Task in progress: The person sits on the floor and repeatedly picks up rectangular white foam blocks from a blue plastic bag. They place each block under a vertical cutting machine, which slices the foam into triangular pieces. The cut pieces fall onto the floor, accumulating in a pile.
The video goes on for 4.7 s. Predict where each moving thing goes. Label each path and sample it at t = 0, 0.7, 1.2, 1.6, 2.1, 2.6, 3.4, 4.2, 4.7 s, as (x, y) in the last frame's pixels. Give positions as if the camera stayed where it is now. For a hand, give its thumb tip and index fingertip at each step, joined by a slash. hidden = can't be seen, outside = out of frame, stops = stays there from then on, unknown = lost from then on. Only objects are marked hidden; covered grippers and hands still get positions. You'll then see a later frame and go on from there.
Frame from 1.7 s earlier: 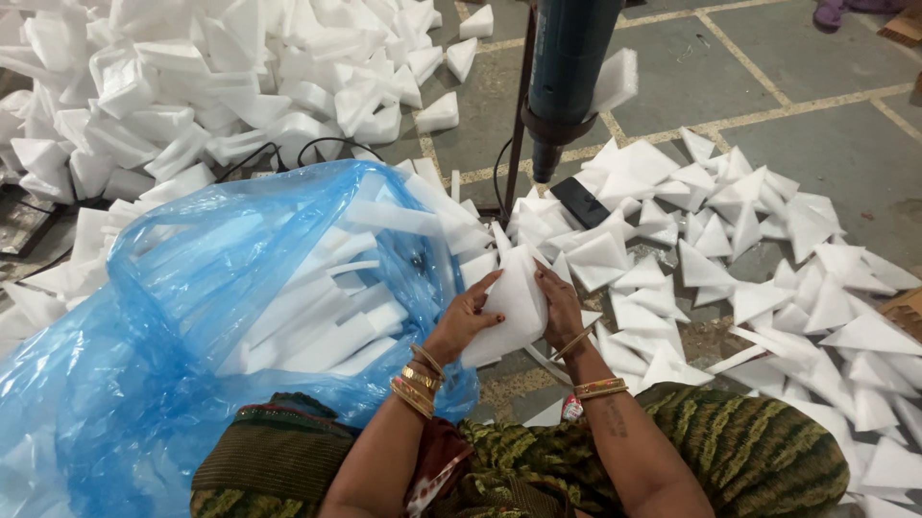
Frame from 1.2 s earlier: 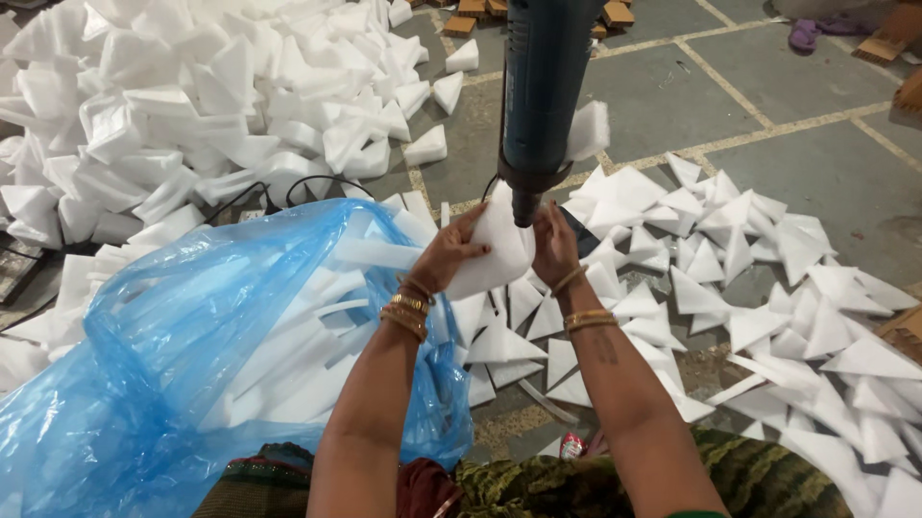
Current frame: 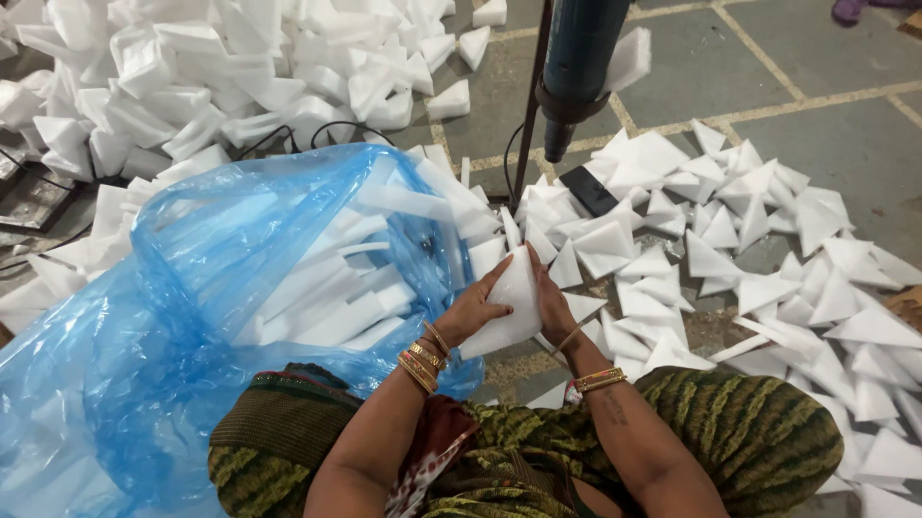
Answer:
white foam corner piece: (504, 305) (501, 312) (492, 283) (503, 244) (515, 237) (501, 270) (496, 272) stops
left hand: (511, 311)/(511, 254) (504, 302)/(513, 264) (485, 267)/(487, 240) (491, 231)/(490, 215) (514, 230)/(510, 215) (508, 278)/(497, 254) (501, 274)/(490, 254) stops
right hand: (543, 265)/(525, 246) (582, 246)/(541, 227) (550, 253)/(530, 243) (529, 249)/(530, 226) (540, 239)/(540, 208) (524, 273)/(525, 245) (542, 257)/(509, 245) stops

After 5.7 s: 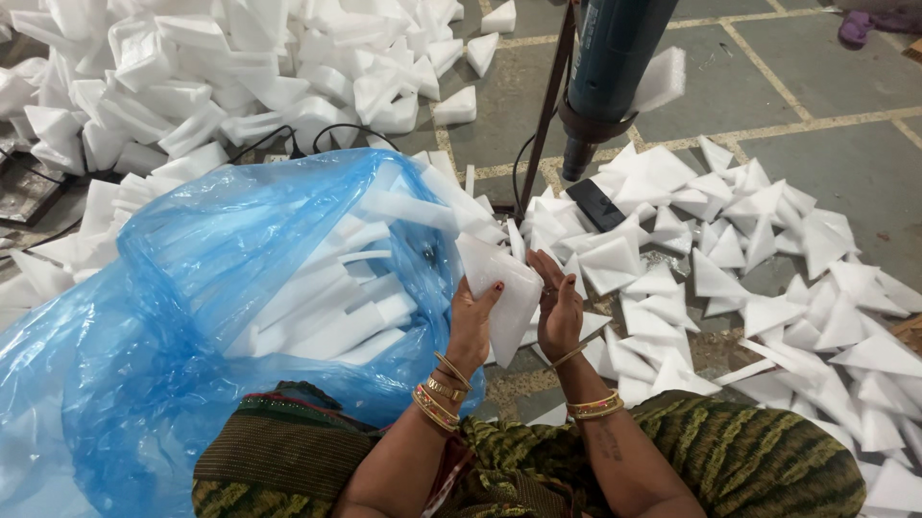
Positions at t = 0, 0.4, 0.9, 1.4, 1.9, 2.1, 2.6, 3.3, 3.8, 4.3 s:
white foam corner piece: (504, 291) (504, 291) (501, 292) (496, 290) (523, 283) (529, 286) (490, 289) (400, 164) (344, 87) (344, 87)
white foam strip: hidden hidden hidden hidden hidden hidden hidden hidden (303, 329) (435, 267)
left hand: (501, 285)/(494, 267) (500, 286)/(494, 269) (490, 284)/(491, 270) (495, 287)/(491, 269) (506, 296)/(502, 260) (447, 270)/(440, 233) (484, 305)/(466, 269) (318, 220)/(303, 214) (344, 344)/(335, 323) (444, 279)/(426, 266)
right hand: (576, 275)/(540, 252) (574, 275)/(539, 255) (568, 271)/(536, 258) (520, 288)/(521, 265) (528, 307)/(516, 272) (553, 311)/(530, 272) (506, 309)/(512, 268) (545, 325)/(564, 312) (604, 360)/(668, 363) (589, 348)/(598, 350)

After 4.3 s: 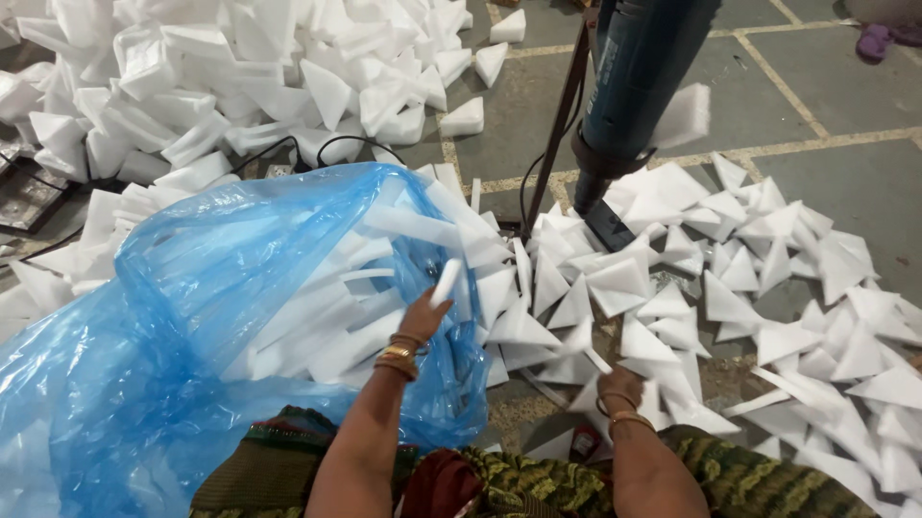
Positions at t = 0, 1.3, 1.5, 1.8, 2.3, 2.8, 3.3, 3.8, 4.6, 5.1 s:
white foam strip: (445, 283) (513, 339) (514, 338) (515, 343) (515, 347) (536, 318) (554, 291) (508, 343) (459, 295) (436, 278)
white foam triangle: hidden (552, 311) (551, 311) (550, 316) (549, 315) (563, 289) (585, 259) (536, 305) (497, 318) (478, 299)
left hand: (455, 296)/(437, 281) (517, 296)/(525, 275) (520, 302)/(525, 271) (526, 309)/(525, 273) (533, 315)/(527, 276) (531, 266)/(542, 252) (557, 244)/(563, 226) (508, 293)/(519, 266) (451, 277)/(459, 261) (426, 261)/(430, 241)
right hand: (602, 370)/(612, 372) (561, 318)/(569, 286) (560, 322)/(566, 291) (562, 325)/(566, 292) (562, 325)/(567, 293) (572, 296)/(573, 267) (601, 266)/(604, 239) (552, 309)/(552, 276) (515, 330)/(509, 324) (524, 367)/(541, 344)

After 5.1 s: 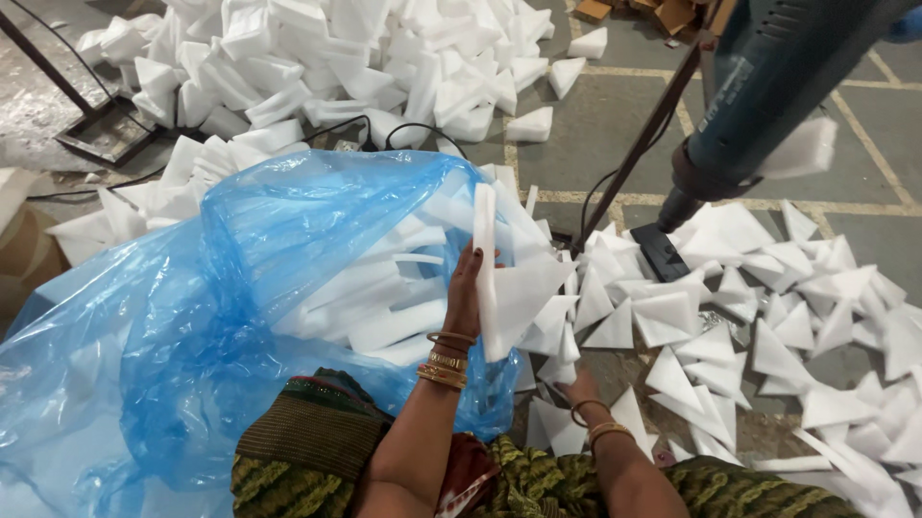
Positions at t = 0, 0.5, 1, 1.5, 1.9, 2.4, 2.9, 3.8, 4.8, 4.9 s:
white foam strip: (486, 270) (476, 280) (487, 300) (520, 336) (543, 351) (531, 348) (539, 359) (576, 333) (554, 362) (549, 369)
white foam triangle: (521, 299) (511, 306) (505, 333) (543, 371) (565, 390) (548, 383) (559, 399) (596, 374) (577, 401) (575, 407)
white foam triangle: hidden hidden (570, 367) (608, 315) (593, 323) (600, 362) (587, 340) (617, 307) (594, 334) (591, 340)
left hand: (478, 252)/(483, 235) (470, 255)/(472, 243) (492, 276)/(482, 261) (537, 304)/(538, 269) (561, 321)/(563, 279) (544, 315)/(550, 283) (560, 327)/(573, 299) (587, 298)/(603, 291) (567, 330)/(572, 301) (564, 333)/(569, 303)
right hand: (546, 376)/(566, 358) (547, 373)/(573, 369) (576, 370)/(583, 372) (630, 338)/(632, 314) (612, 347)/(613, 317) (614, 362)/(616, 348) (603, 353)/(609, 315) (635, 321)/(636, 289) (609, 336)/(607, 304) (602, 340)/(601, 306)

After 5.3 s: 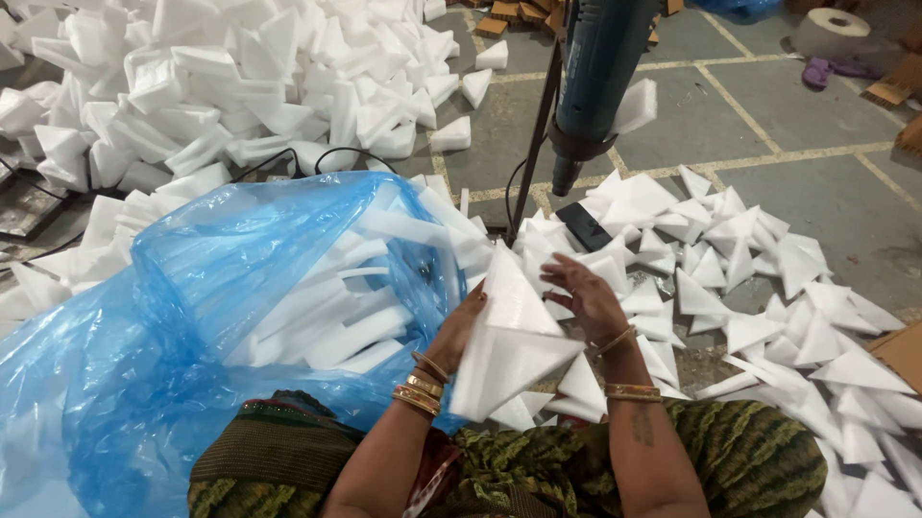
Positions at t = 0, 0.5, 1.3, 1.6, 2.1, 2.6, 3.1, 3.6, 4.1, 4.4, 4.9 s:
white foam strip: (477, 338) (499, 336) (538, 324) (543, 333) (546, 336) (537, 248) (540, 308) (536, 369) (541, 391) (533, 360) (490, 318)
white foam triangle: (519, 363) (484, 326) (515, 310) (526, 315) (529, 316) (523, 226) (524, 283) (521, 342) (528, 364) (516, 334) (484, 298)
white foam triangle: (514, 298) (485, 284) (546, 282) (545, 283) (546, 283) (550, 219) hidden hidden hidden hidden hidden
left hand: (493, 299)/(501, 279) (507, 303)/(536, 302) (520, 321)/(505, 265) (524, 331)/(516, 272) (527, 326)/(522, 271) (525, 227)/(521, 178) (526, 289)/(521, 240) (521, 353)/(522, 290) (528, 377)/(541, 316) (514, 345)/(512, 281) (440, 273)/(454, 260)
right hand: (573, 269)/(557, 258) (556, 282)/(538, 250) (559, 272)/(555, 258) (553, 277)/(544, 266) (554, 271)/(542, 266) (544, 200)/(537, 192) (544, 243)/(531, 225) (550, 286)/(527, 266) (576, 279)/(541, 255) (614, 262)/(576, 236) (507, 322)/(502, 283)

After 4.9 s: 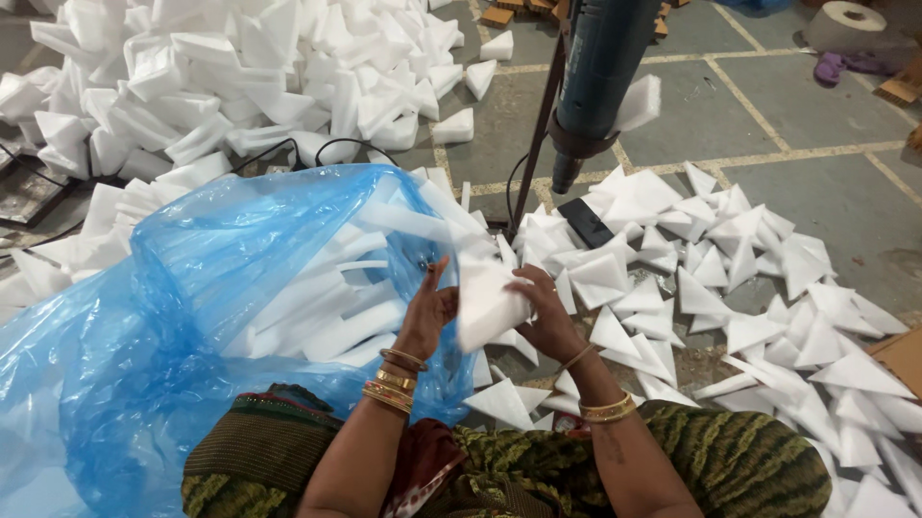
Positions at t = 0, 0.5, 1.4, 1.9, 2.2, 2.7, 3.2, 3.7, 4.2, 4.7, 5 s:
white foam strip: (493, 319) (528, 329) (539, 335) (545, 244) (545, 281) (529, 349) (534, 353) (529, 360) (526, 308) (512, 314) (518, 322)
white foam triangle: (487, 299) (526, 290) (539, 294) (559, 216) (551, 247) hidden hidden hidden hidden hidden hidden
white foam triangle: hidden (499, 314) (516, 317) (529, 222) (530, 259) (511, 326) (517, 332) (516, 340) (527, 297) (515, 300) (521, 308)
left hand: (443, 274)/(457, 260) (496, 317)/(488, 266) (516, 317)/(512, 269) (533, 214)/(535, 175) (530, 258)/(526, 213) (512, 322)/(513, 278) (518, 312)/(518, 284) (516, 308)/(525, 288) (482, 286)/(458, 246) (481, 266)/(486, 247) (495, 269)/(502, 261)
right hand: (510, 324)/(506, 285) (564, 286)/(531, 263) (566, 275)/(531, 263) (599, 183)/(548, 178) (568, 221)/(546, 211) (547, 283)/(527, 262) (546, 283)/(529, 262) (536, 286)/(527, 270) (579, 281)/(571, 273) (562, 304)/(553, 300) (538, 331)/(540, 313)

